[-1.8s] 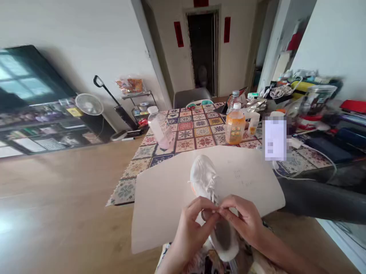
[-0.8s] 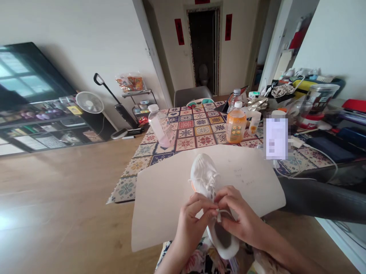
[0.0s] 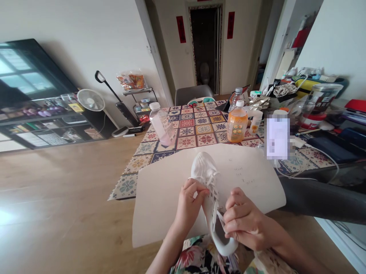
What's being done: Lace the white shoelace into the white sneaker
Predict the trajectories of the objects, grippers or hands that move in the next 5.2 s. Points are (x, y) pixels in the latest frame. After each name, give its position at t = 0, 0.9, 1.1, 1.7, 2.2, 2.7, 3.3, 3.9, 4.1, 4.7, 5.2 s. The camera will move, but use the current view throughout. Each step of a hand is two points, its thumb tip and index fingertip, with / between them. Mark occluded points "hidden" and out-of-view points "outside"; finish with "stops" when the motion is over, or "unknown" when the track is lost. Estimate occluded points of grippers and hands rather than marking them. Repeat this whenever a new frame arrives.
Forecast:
white shoelace: (216, 209) (218, 217) (220, 218) (219, 221) (214, 213) (221, 209) (221, 223) (219, 223) (221, 227) (223, 226) (219, 209)
left hand: (204, 190)/(208, 196) (217, 217)/(218, 212) (212, 219)/(218, 215) (217, 217)/(216, 220) (172, 247)/(176, 244) (229, 264)/(236, 257) (226, 228)/(221, 229) (224, 228)/(226, 234) (225, 229)/(224, 234) (216, 218)/(211, 224) (172, 183)/(166, 189)

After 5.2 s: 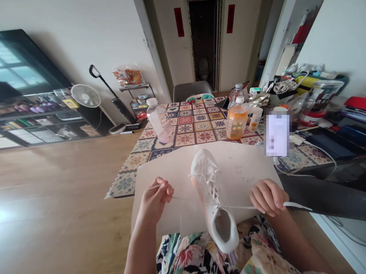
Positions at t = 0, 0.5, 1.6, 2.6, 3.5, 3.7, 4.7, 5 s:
left hand: (171, 180)/(164, 186) (198, 206)/(202, 204) (204, 206)/(206, 213) (219, 209)/(220, 205) (219, 208)/(217, 209) (219, 208)/(221, 209) (207, 194)/(207, 193) (204, 187)/(199, 184)
right hand: (287, 217)/(272, 212) (237, 202)/(239, 209) (237, 210)/(233, 213) (219, 211)/(217, 209) (222, 207)/(214, 208) (222, 202)/(216, 207) (227, 227)/(230, 234) (227, 235)/(232, 242)

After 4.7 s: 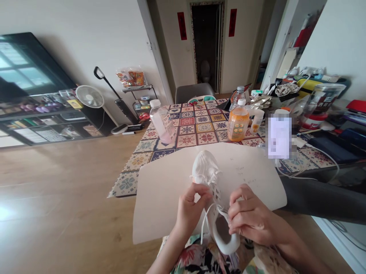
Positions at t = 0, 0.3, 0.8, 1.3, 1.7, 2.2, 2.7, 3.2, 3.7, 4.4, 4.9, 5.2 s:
white shoelace: (216, 205) (217, 205) (218, 206) (223, 211) (220, 209) (220, 214) (220, 208) (223, 208) (231, 227) (222, 212) (220, 201) (220, 207)
left hand: (209, 195)/(208, 194) (205, 188)/(200, 185) (201, 193)/(199, 190) (219, 217)/(219, 209) (213, 218)/(217, 215) (220, 218)/(219, 219) (171, 222)/(173, 227) (222, 251)/(224, 229) (233, 232)/(229, 237) (228, 228)/(226, 232) (182, 186)/(180, 187) (171, 179)/(166, 185)
right hand: (228, 228)/(231, 235) (229, 236)/(233, 244) (221, 229)/(227, 220) outside/(258, 269) (231, 217)/(228, 222) (225, 222)/(225, 222) (278, 206)/(273, 212) (247, 208)/(246, 213) (241, 226)/(236, 230) (233, 226)/(228, 228) (273, 214)/(259, 215) (293, 213)/(289, 210)

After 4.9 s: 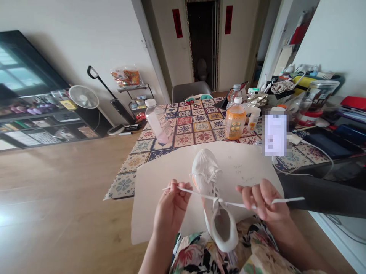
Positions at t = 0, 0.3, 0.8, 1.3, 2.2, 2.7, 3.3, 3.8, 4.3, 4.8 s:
left hand: (178, 186)/(177, 187) (167, 179)/(163, 185) (195, 200)/(199, 196) (210, 207)/(209, 214) (217, 208)/(218, 215) (220, 206)/(219, 207) (218, 209)/(217, 213) (218, 207)/(221, 205) (217, 202)/(217, 205) (206, 188)/(209, 193)
right hand: (270, 211)/(256, 212) (289, 209)/(286, 206) (236, 203)/(237, 208) (229, 207)/(233, 211) (222, 207)/(219, 211) (220, 211)/(221, 207) (223, 198)/(224, 202) (221, 208)/(220, 210) (224, 212)/(220, 216) (224, 230)/(232, 234)

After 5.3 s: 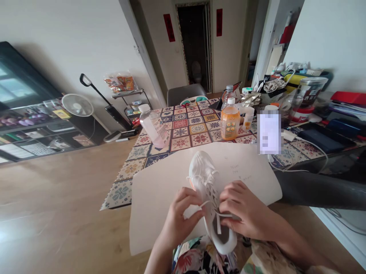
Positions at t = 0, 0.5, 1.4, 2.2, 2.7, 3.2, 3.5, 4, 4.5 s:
white shoelace: (216, 209) (220, 218) (219, 217) (214, 211) (219, 224) (214, 228) (218, 229) (217, 203) (217, 210)
left hand: (206, 207)/(204, 205) (211, 218)/(217, 212) (211, 219)/(213, 221) (144, 264)/(155, 267) (222, 231)/(221, 228) (223, 234)/(224, 236) (220, 233)/(223, 232) (178, 190)/(178, 196) (166, 197)/(164, 204)
right hand: (222, 218)/(223, 217) (252, 248)/(251, 253) (228, 217)/(223, 217) (267, 171)/(264, 181) (225, 232)/(217, 228) (228, 225)/(222, 222) (227, 222)/(222, 230) (257, 202)/(253, 205) (283, 229)/(279, 227)

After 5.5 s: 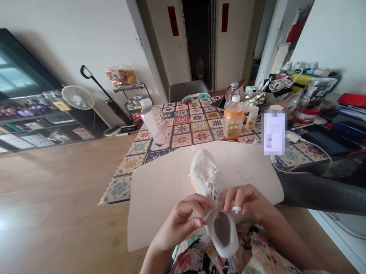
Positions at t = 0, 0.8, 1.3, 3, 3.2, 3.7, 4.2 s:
white sneaker: (213, 201) (213, 201) (213, 201) (199, 191) (199, 193) (201, 193) (208, 187)
white shoelace: (216, 209) (219, 207) (218, 205) (199, 188) (203, 201) (209, 210) (211, 207)
left hand: (207, 224)/(206, 230) (222, 210)/(217, 206) (220, 208)/(212, 212) (194, 190)/(194, 192) (198, 199)/(198, 192) (205, 220)/(209, 209) (207, 209)/(209, 200)
right hand: (243, 215)/(240, 216) (219, 213)/(219, 211) (223, 203)/(220, 202) (231, 226)/(230, 232) (218, 218)/(219, 217) (216, 223)/(220, 234) (231, 222)/(232, 219)

